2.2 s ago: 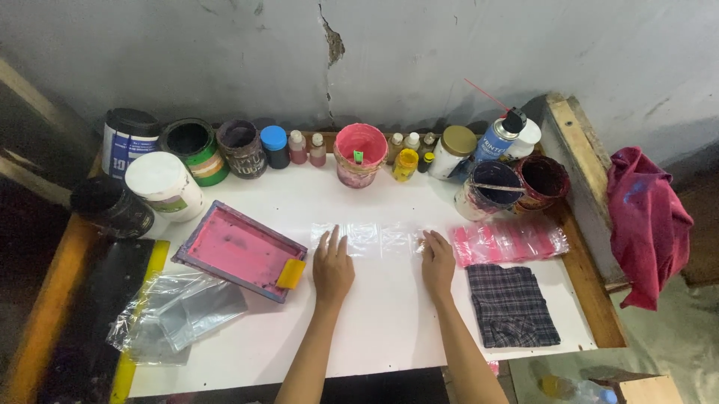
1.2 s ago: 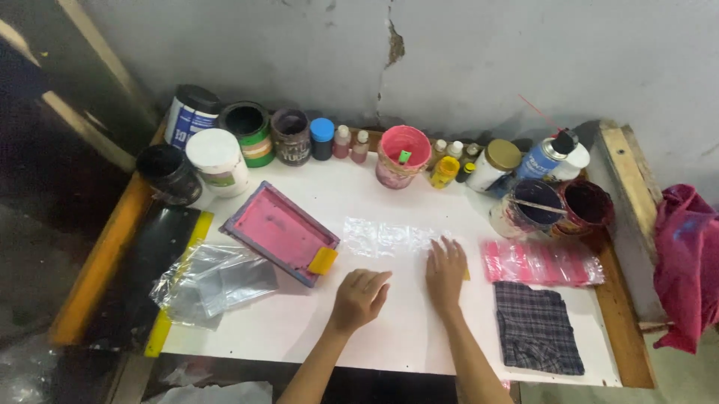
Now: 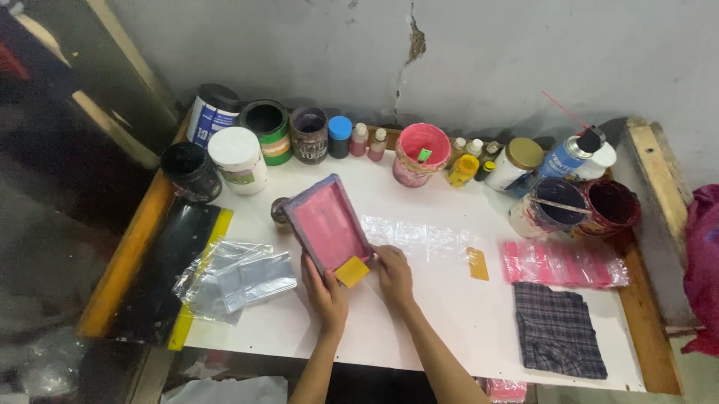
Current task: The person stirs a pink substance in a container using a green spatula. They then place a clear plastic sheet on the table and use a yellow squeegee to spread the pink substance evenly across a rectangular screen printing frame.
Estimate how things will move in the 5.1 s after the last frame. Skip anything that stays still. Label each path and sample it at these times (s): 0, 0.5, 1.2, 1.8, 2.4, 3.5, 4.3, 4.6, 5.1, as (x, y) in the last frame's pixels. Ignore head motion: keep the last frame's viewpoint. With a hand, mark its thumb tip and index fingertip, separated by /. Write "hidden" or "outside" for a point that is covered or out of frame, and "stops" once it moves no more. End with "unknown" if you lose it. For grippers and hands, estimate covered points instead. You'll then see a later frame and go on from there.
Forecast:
pink screen printing frame: (328, 228) (435, 236) (454, 237) (459, 241) (459, 243) (443, 234) (455, 244) stops
yellow squeegee: (352, 272) (435, 282) (456, 278) (457, 281) (460, 282) (444, 272) (459, 282) stops
left hand: (327, 273)/(306, 256) (420, 258)/(409, 238) (440, 265)/(431, 241) (457, 288)/(436, 245) (448, 290)/(436, 247) (432, 279)/(425, 243) (444, 287)/(435, 249) (444, 288)/(435, 251) (448, 291)/(438, 253)
right hand: (381, 262)/(370, 246) (467, 288)/(466, 276) (485, 283)/(484, 277) (489, 287)/(489, 280) (490, 287)/(490, 280) (470, 281)/(471, 271) (487, 293)/(486, 282) stops

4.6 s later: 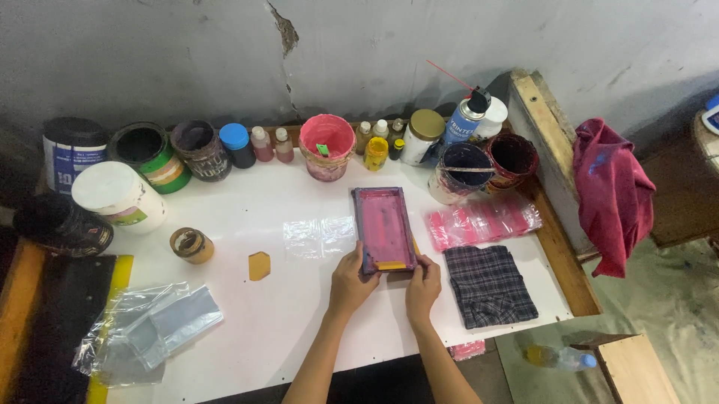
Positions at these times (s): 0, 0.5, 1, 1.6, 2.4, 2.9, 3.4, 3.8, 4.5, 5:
green-handled spatula: (322, 149) (322, 149) (322, 149) (322, 149) (322, 144) (343, 137) (372, 141) (432, 176) (420, 250) (424, 250)
left hand: (378, 274)/(361, 241) (382, 277)/(363, 243) (383, 277)/(367, 245) (377, 277)/(369, 246) (360, 256)/(355, 243) (356, 253)/(355, 241) (357, 257)/(354, 243) stops
right hand: (419, 269)/(417, 258) (422, 268)/(420, 258) (425, 268)/(421, 258) (430, 265)/(429, 256) (310, 148)/(315, 141) (347, 124)/(347, 130) (405, 138)/(399, 139) (471, 184)/(464, 185) (443, 271)/(439, 264) (448, 270)/(446, 262)

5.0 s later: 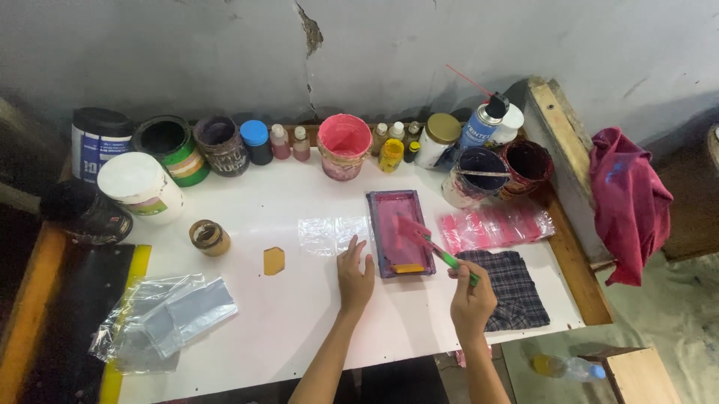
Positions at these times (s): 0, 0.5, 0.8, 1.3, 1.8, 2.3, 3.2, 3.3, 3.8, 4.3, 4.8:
yellow squeegee: (409, 268) (409, 268) (409, 268) (409, 268) (408, 267) (400, 255) (397, 214) (397, 216) (401, 239) (401, 223) (394, 218)
green-handled spatula: (437, 250) (463, 228) (430, 174) (363, 148) stops
left hand: (368, 257)/(366, 243) (367, 256)/(366, 242) (368, 256)/(366, 243) (370, 256)/(367, 242) (387, 251)/(383, 229) (418, 277)/(378, 222) (415, 272)/(378, 226) stops
right hand: (463, 270)/(461, 262) (505, 251)/(495, 246) (469, 201)/(460, 197) (371, 140)/(375, 137) (414, 279)/(409, 260) (404, 259)/(395, 251) (402, 217)/(398, 212) (403, 220)/(398, 217) (410, 245)/(404, 241) (410, 226)/(402, 224) (405, 228)/(395, 220)

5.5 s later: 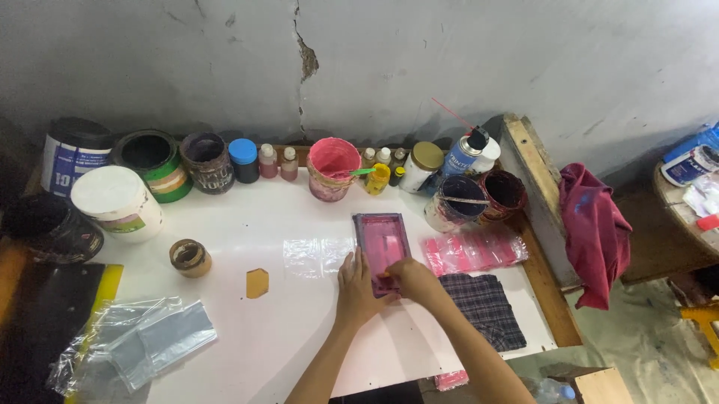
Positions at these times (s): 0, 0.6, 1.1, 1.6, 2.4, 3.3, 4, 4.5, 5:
yellow squeegee: (384, 274) (380, 232) (383, 255) (385, 270) (376, 248) (381, 254) (372, 242) (377, 271) (382, 234)
right hand: (395, 278)/(386, 275) (385, 233)/(379, 230) (391, 260)/(384, 256) (393, 276)/(385, 274) (383, 251)/(378, 248) (390, 256)/(382, 253) (387, 247)/(373, 242) (386, 275)/(379, 271) (391, 236)/(383, 234)

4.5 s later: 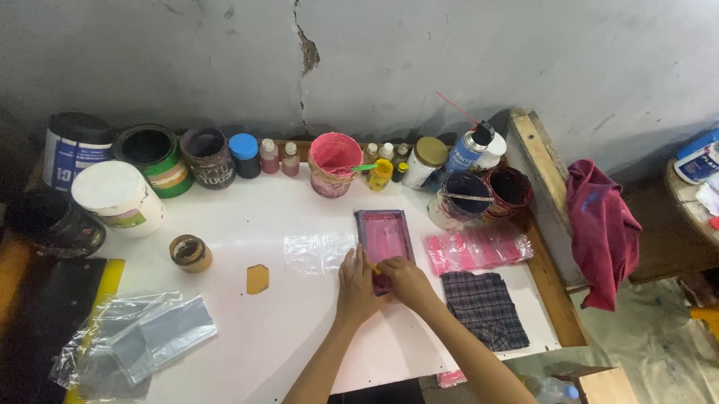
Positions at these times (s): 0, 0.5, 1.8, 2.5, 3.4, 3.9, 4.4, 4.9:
yellow squeegee: (377, 269) (383, 232) (385, 264) (394, 238) (381, 225) (379, 237) (383, 263) (381, 263)
left hand: (398, 299)/(367, 251) (401, 295)/(367, 249) (364, 253)/(367, 234) (364, 255)/(366, 234) (364, 258)/(365, 236) (366, 258)/(365, 234) (365, 256)/(367, 235) (396, 302)/(368, 253)
right hand: (386, 273)/(379, 269) (392, 234)/(384, 232) (398, 268)/(387, 264) (392, 246)/(393, 248) (379, 231)/(382, 233) (385, 243)/(379, 237) (392, 271)/(384, 264) (389, 273)/(383, 266)

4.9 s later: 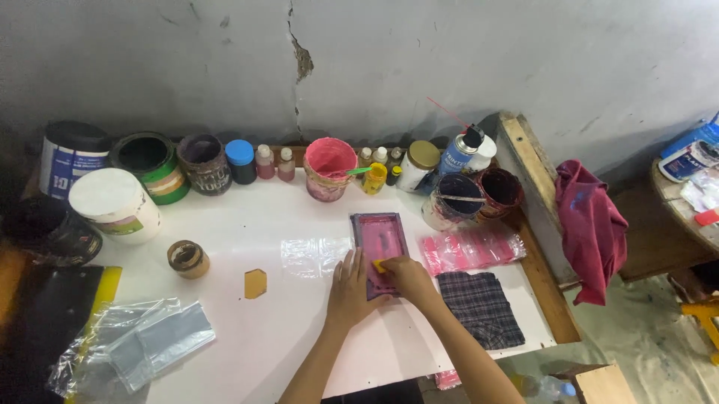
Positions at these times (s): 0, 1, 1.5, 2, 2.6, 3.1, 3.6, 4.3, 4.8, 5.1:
yellow squeegee: (379, 265) (369, 245) (376, 282) (379, 226) (383, 258) (390, 273) (380, 246) (381, 236) (373, 225) (374, 233)
right hand: (386, 275)/(380, 268) (381, 249)/(368, 243) (382, 287)/(376, 281) (386, 227)/(377, 225) (392, 261)/(384, 257) (396, 279)/(389, 276) (379, 253)/(383, 254) (381, 239)/(385, 244) (378, 227)/(373, 227) (381, 235)/(375, 231)

